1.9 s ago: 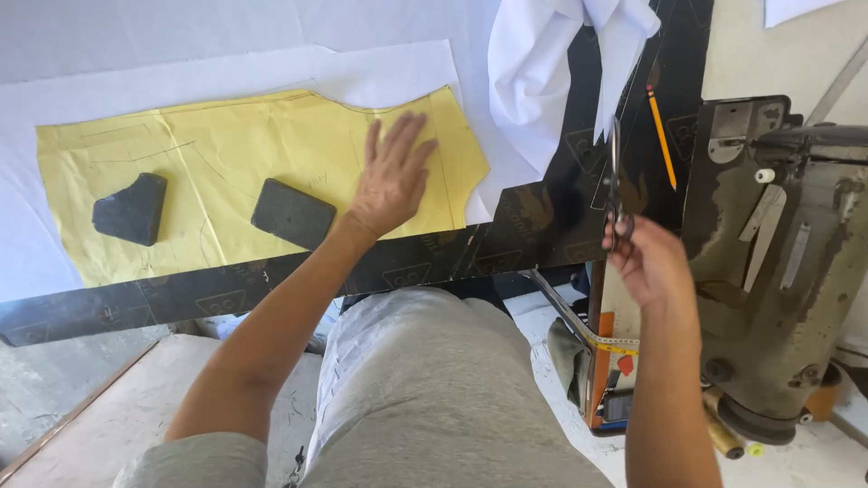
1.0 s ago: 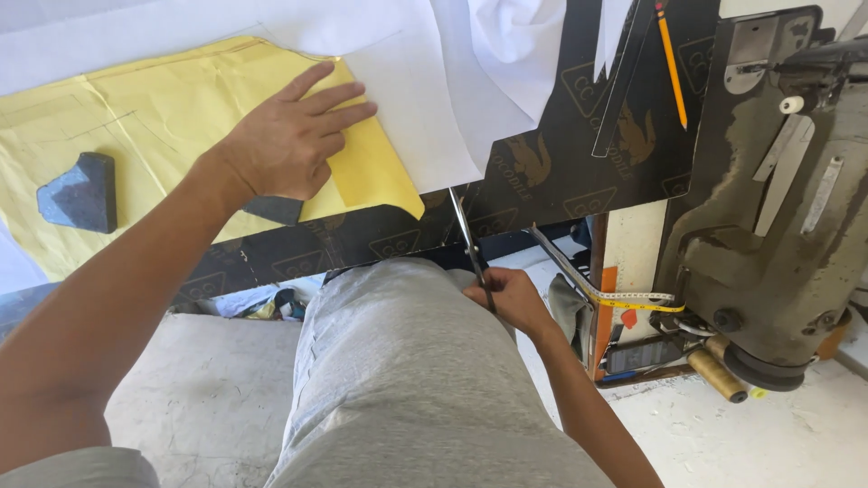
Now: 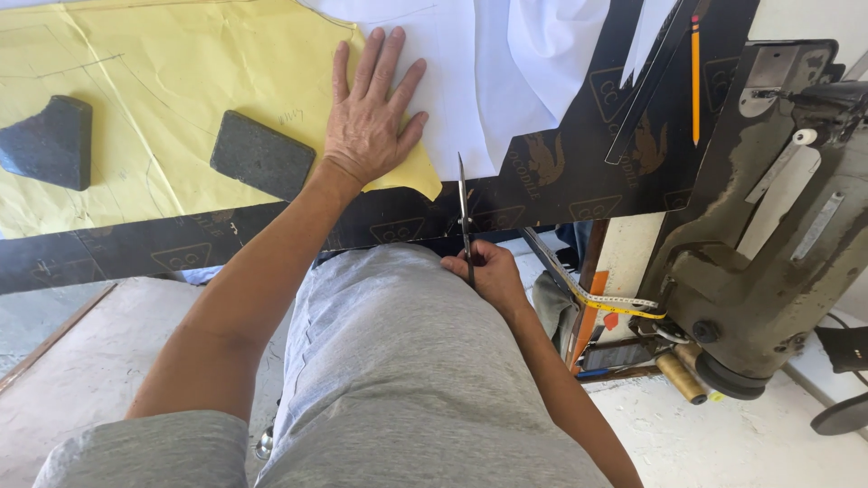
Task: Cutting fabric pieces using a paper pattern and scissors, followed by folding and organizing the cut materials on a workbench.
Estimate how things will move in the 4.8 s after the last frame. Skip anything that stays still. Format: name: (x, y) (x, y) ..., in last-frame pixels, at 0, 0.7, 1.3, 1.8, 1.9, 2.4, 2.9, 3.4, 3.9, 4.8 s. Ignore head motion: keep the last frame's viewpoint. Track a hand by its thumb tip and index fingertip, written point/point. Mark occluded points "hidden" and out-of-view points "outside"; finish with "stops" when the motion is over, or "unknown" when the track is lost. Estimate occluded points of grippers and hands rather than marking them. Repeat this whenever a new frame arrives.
metal tailor's scissors: (465, 221) (463, 222) (464, 222) (461, 212) (460, 204) (458, 184) (453, 160) (450, 134) (444, 114) (439, 90)
left hand: (426, 113)/(421, 62) (423, 112)/(418, 65) (424, 112)/(419, 63) (421, 111)/(416, 60) (420, 111)/(414, 58) (417, 110)/(411, 56) stops
right hand: (441, 261)/(461, 269) (443, 261)/(463, 272) (445, 260)/(471, 273) (439, 249)/(464, 264) (436, 242)/(461, 256) (432, 222)/(453, 238) (428, 201)/(456, 221) (423, 174)/(449, 199) (419, 154)/(446, 179) (414, 133)/(446, 159)

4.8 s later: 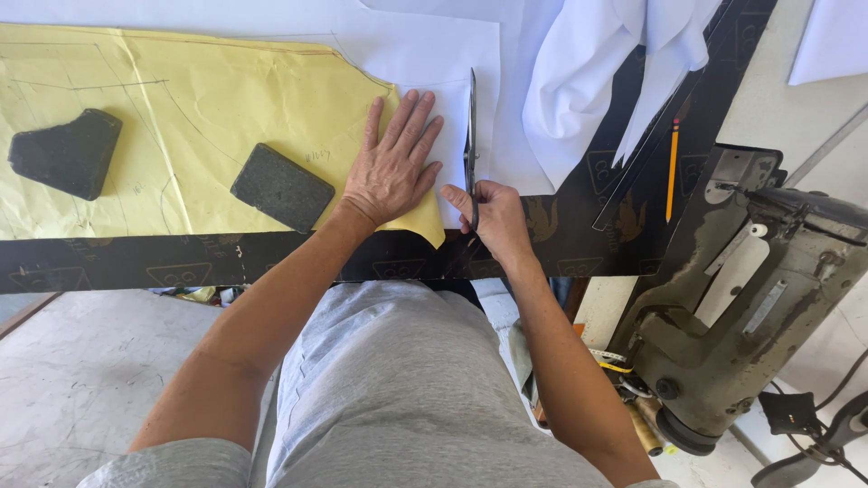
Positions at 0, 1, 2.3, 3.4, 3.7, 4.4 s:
metal tailor's scissors: (471, 155) (533, 69) (509, 55) (452, 89) (434, 96) (402, 100)
yellow paper pattern: (201, 136) (201, 136) (218, 183) (176, 170) (161, 165) (150, 156)
left hand: (441, 162)/(441, 116) (454, 154)/(450, 109) (384, 164)/(378, 177) (381, 168)/(372, 190) (377, 169)/(368, 191) (377, 171)/(366, 195)
right hand: (443, 189)/(468, 215) (558, 118)/(590, 99) (548, 94)/(587, 61) (467, 136)/(504, 121) (445, 145)/(479, 140) (401, 146)/(434, 157)

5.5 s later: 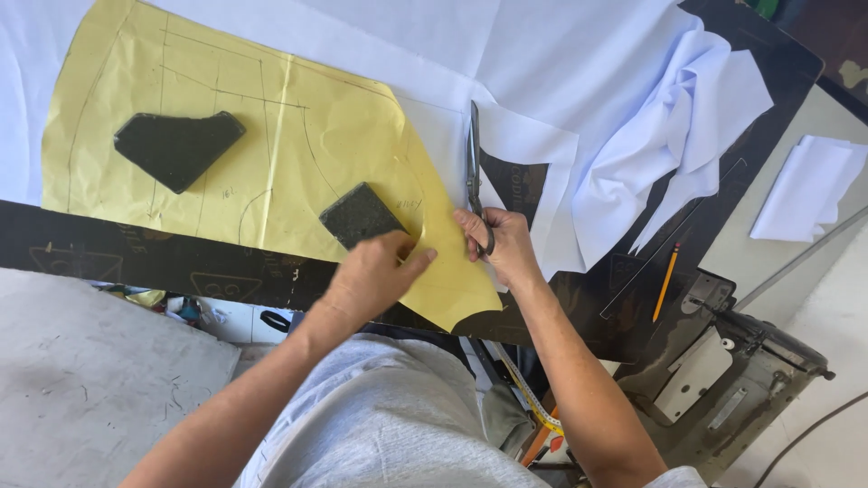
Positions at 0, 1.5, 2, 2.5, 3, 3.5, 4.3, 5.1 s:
metal tailor's scissors: (473, 183) (515, 129) (516, 108) (489, 99) (465, 89) (428, 78) (357, 60) (255, 20)
yellow paper pattern: (264, 169) (292, 118) (273, 131) (259, 148) (221, 129) (207, 144) (193, 148) (173, 151)
left hand: (435, 260)/(415, 261) (378, 165)/(368, 185) (365, 188)/(360, 207) (353, 208)/(346, 229) (345, 218)/(339, 236) (340, 238)/(334, 257) (337, 241)/(330, 254) (328, 238)/(323, 254)
right hand: (454, 210)/(466, 236) (526, 177)/(543, 171) (542, 149)/(570, 134) (516, 141)/(547, 125) (493, 132)/(526, 118) (453, 121)/(488, 106) (381, 110)/(417, 99) (281, 84)/(322, 53)

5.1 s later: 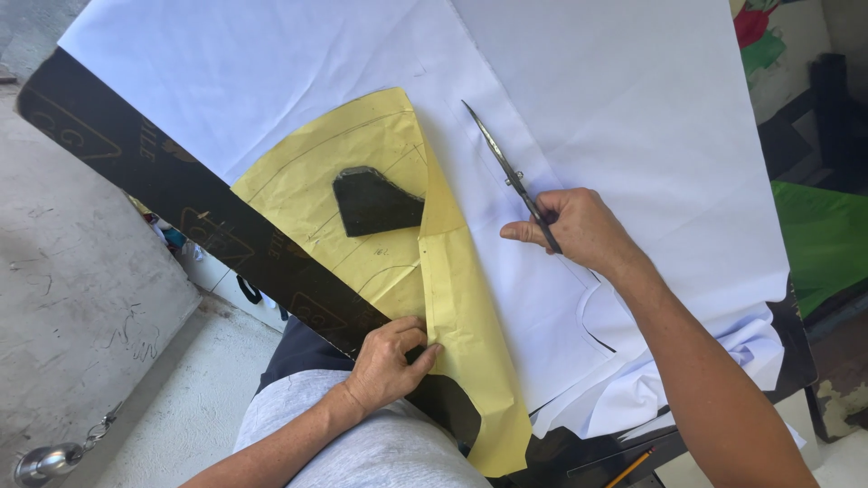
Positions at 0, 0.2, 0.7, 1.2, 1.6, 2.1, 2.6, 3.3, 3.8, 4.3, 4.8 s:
metal tailor's scissors: (515, 179) (510, 173) (498, 150) (510, 180) (433, 356) (177, 293) (167, 232) (189, 206) (194, 192) (227, 168) (253, 145)
yellow paper pattern: (407, 258) (410, 258) (409, 254) (435, 299) stops
left hand: (437, 345)/(422, 351) (436, 344)/(421, 351) (433, 348)/(424, 351) (384, 367)/(392, 359) (284, 202)/(295, 168) (161, 123)/(201, 89) (151, 138)/(164, 157) (164, 135)/(167, 149) (223, 59)/(264, 16) (237, 72)/(287, 16) (238, 71)/(287, 15)
right hand: (501, 232)/(552, 238) (498, 230)/(552, 230) (486, 209)/(546, 208) (492, 243)/(542, 249) (382, 418)/(402, 427) (106, 325)/(130, 351) (77, 239)/(91, 269) (103, 204)/(114, 249) (116, 179)/(115, 231) (146, 143)/(135, 192) (175, 120)/(163, 175)

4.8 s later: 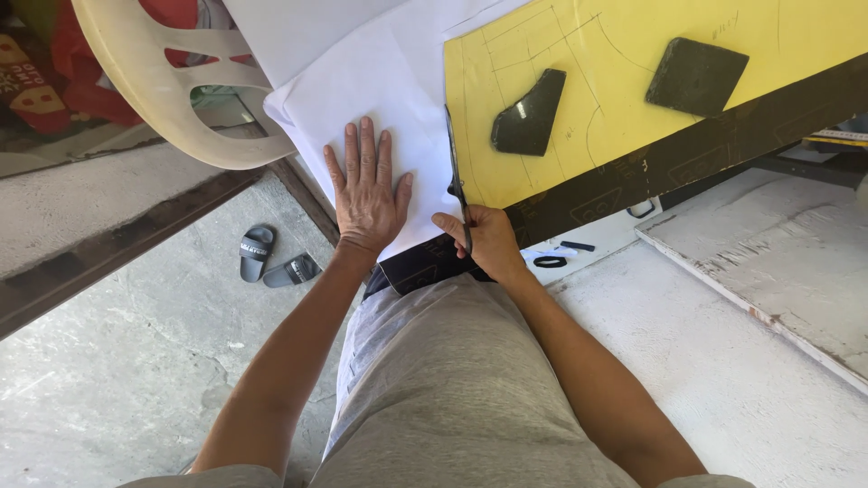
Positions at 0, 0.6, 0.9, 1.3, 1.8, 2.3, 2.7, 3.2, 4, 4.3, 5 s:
metal tailor's scissors: (457, 183) (446, 157) (445, 142) (446, 129) (445, 122) (452, 136) (534, 80) outside (576, 54) (535, 116) (504, 121)
left hand: (411, 175)/(386, 130) (411, 175)/(386, 132) (409, 174)/(385, 131) (410, 173)/(385, 130) (411, 173)/(385, 130) (406, 167)/(385, 127) (406, 78)/(387, 39) (418, 71)/(398, 32) (450, 17)/outside outside outside
right hand: (432, 217)/(458, 239) (418, 188)/(437, 214) (416, 171)/(433, 199) (418, 157)/(439, 187) (415, 147)/(437, 179) (427, 163)/(452, 193) (544, 136)/(578, 128) (578, 32)/outside (597, 111)/(628, 96) (532, 172)/(572, 171) (494, 166)/(501, 171)

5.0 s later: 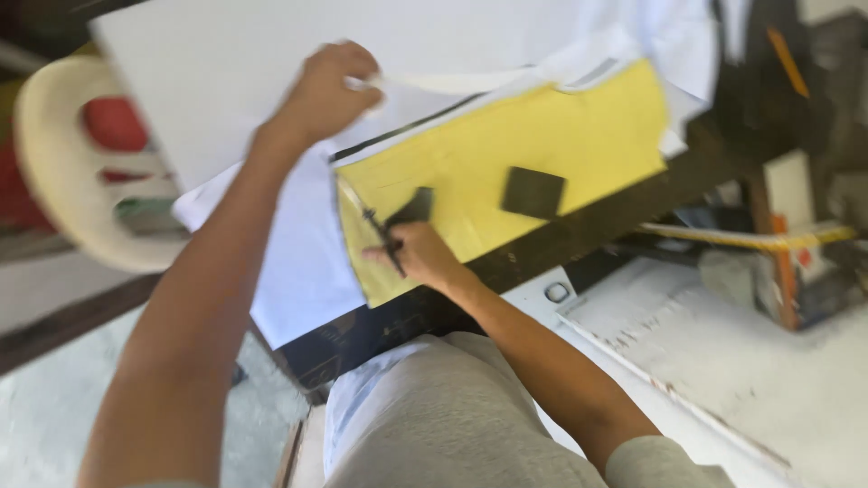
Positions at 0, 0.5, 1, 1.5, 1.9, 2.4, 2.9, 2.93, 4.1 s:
metal tailor's scissors: (374, 221) (572, 243) (711, 233) (720, 224) (741, 174) (707, 115) (733, 82) stops
dark rectangular stone weight: (533, 192) (533, 192) (533, 192) (533, 192) (533, 192) (533, 192) (533, 192) (533, 192) (813, 112)
dark angular stone weight: (411, 210) (411, 210) (411, 210) (411, 210) (411, 210) (411, 210) (411, 210) (411, 210) (733, 135)
long white fabric strip: (461, 81) (531, 202) (533, 163) (533, 163) (568, 133) (526, 160) (585, 425) (587, 433) hidden
left hand: (376, 95)/(377, 84) (403, 89)/(388, 77) (476, 251)/(431, 235) (649, 101)/(651, 70) (752, 38)/(747, 41) (696, 135)/(685, 137) (633, 401)/(626, 415) (616, 389)/(607, 399) (694, 163)/(699, 129)
right hand: (366, 255)/(378, 260) (574, 278)/(592, 296) (727, 266)/(740, 281) (731, 250)/(741, 267) (786, 197)/(786, 205) (759, 137)/(778, 146) (756, 121)/(769, 123) (756, 118)/(766, 116) (773, 136)/(809, 108)

